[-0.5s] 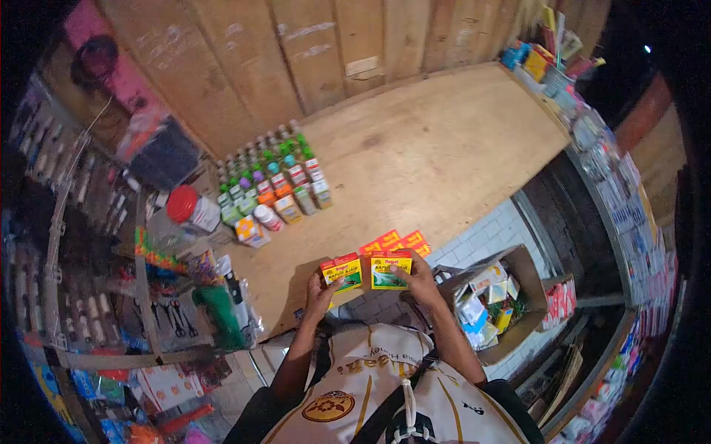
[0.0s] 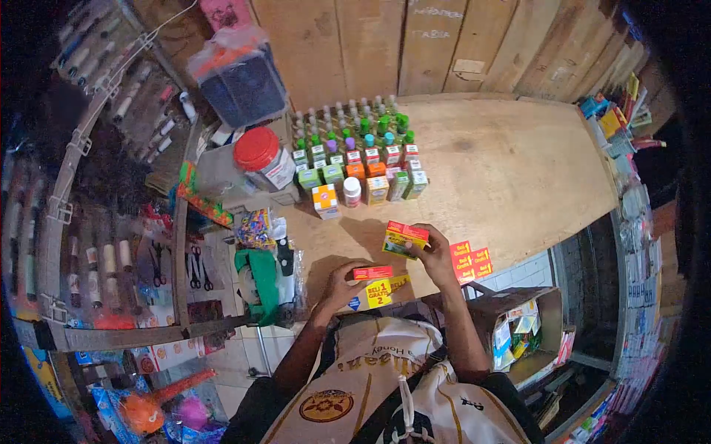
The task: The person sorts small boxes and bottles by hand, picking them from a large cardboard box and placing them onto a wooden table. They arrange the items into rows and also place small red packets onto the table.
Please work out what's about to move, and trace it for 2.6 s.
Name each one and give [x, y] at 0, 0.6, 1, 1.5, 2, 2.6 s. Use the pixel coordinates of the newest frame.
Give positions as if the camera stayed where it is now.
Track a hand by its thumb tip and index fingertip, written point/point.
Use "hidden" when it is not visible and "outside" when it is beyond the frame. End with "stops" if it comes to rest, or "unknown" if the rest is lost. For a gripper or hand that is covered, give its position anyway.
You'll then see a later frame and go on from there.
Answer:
yellow and red small box: [405, 240] [340, 239] [296, 233] [287, 214] [290, 215] [296, 215]
left hand: [369, 282]/[367, 267] [332, 282]/[322, 258] [291, 246]/[284, 227] [282, 225]/[278, 208] [285, 227]/[280, 208] [341, 289]/[333, 268]
right hand: [407, 244]/[411, 230] [346, 245]/[342, 226] [309, 235]/[300, 221] [304, 213]/[297, 204] [307, 215]/[302, 206] [393, 264]/[384, 247]

